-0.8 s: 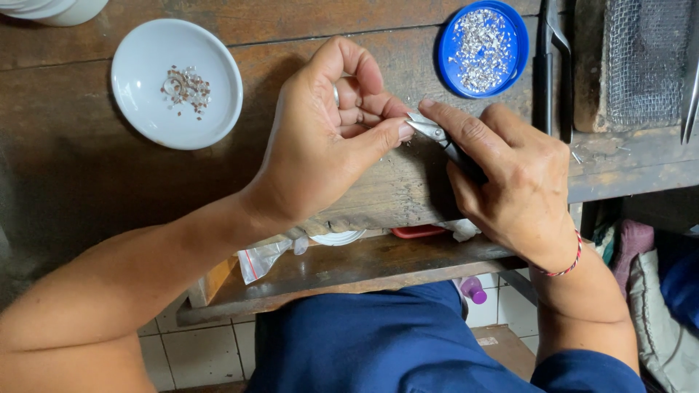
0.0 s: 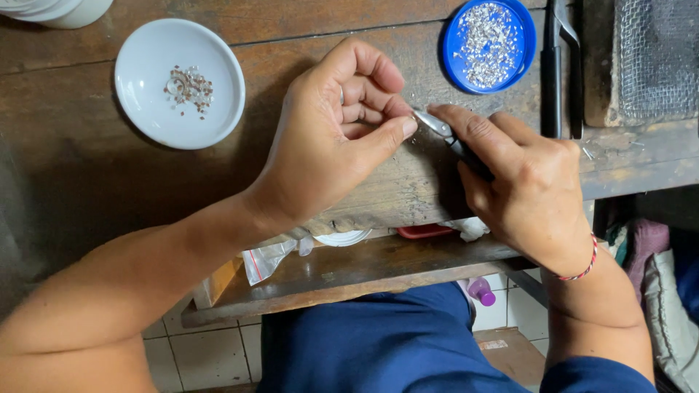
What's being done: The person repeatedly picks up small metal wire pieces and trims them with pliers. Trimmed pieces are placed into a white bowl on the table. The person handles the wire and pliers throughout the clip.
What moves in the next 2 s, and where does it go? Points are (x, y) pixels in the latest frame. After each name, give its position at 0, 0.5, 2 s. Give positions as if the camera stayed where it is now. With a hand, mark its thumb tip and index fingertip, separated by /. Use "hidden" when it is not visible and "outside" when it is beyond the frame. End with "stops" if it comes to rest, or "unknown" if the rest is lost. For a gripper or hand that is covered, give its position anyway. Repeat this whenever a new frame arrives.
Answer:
black-handled cutting pliers: (454, 142) (486, 100) (478, 105)
left hand: (413, 123)/(393, 95) (416, 128)/(393, 82) (417, 128)/(414, 105)
right hand: (467, 157)/(441, 110) (503, 128)/(476, 63) (495, 131)/(470, 72)

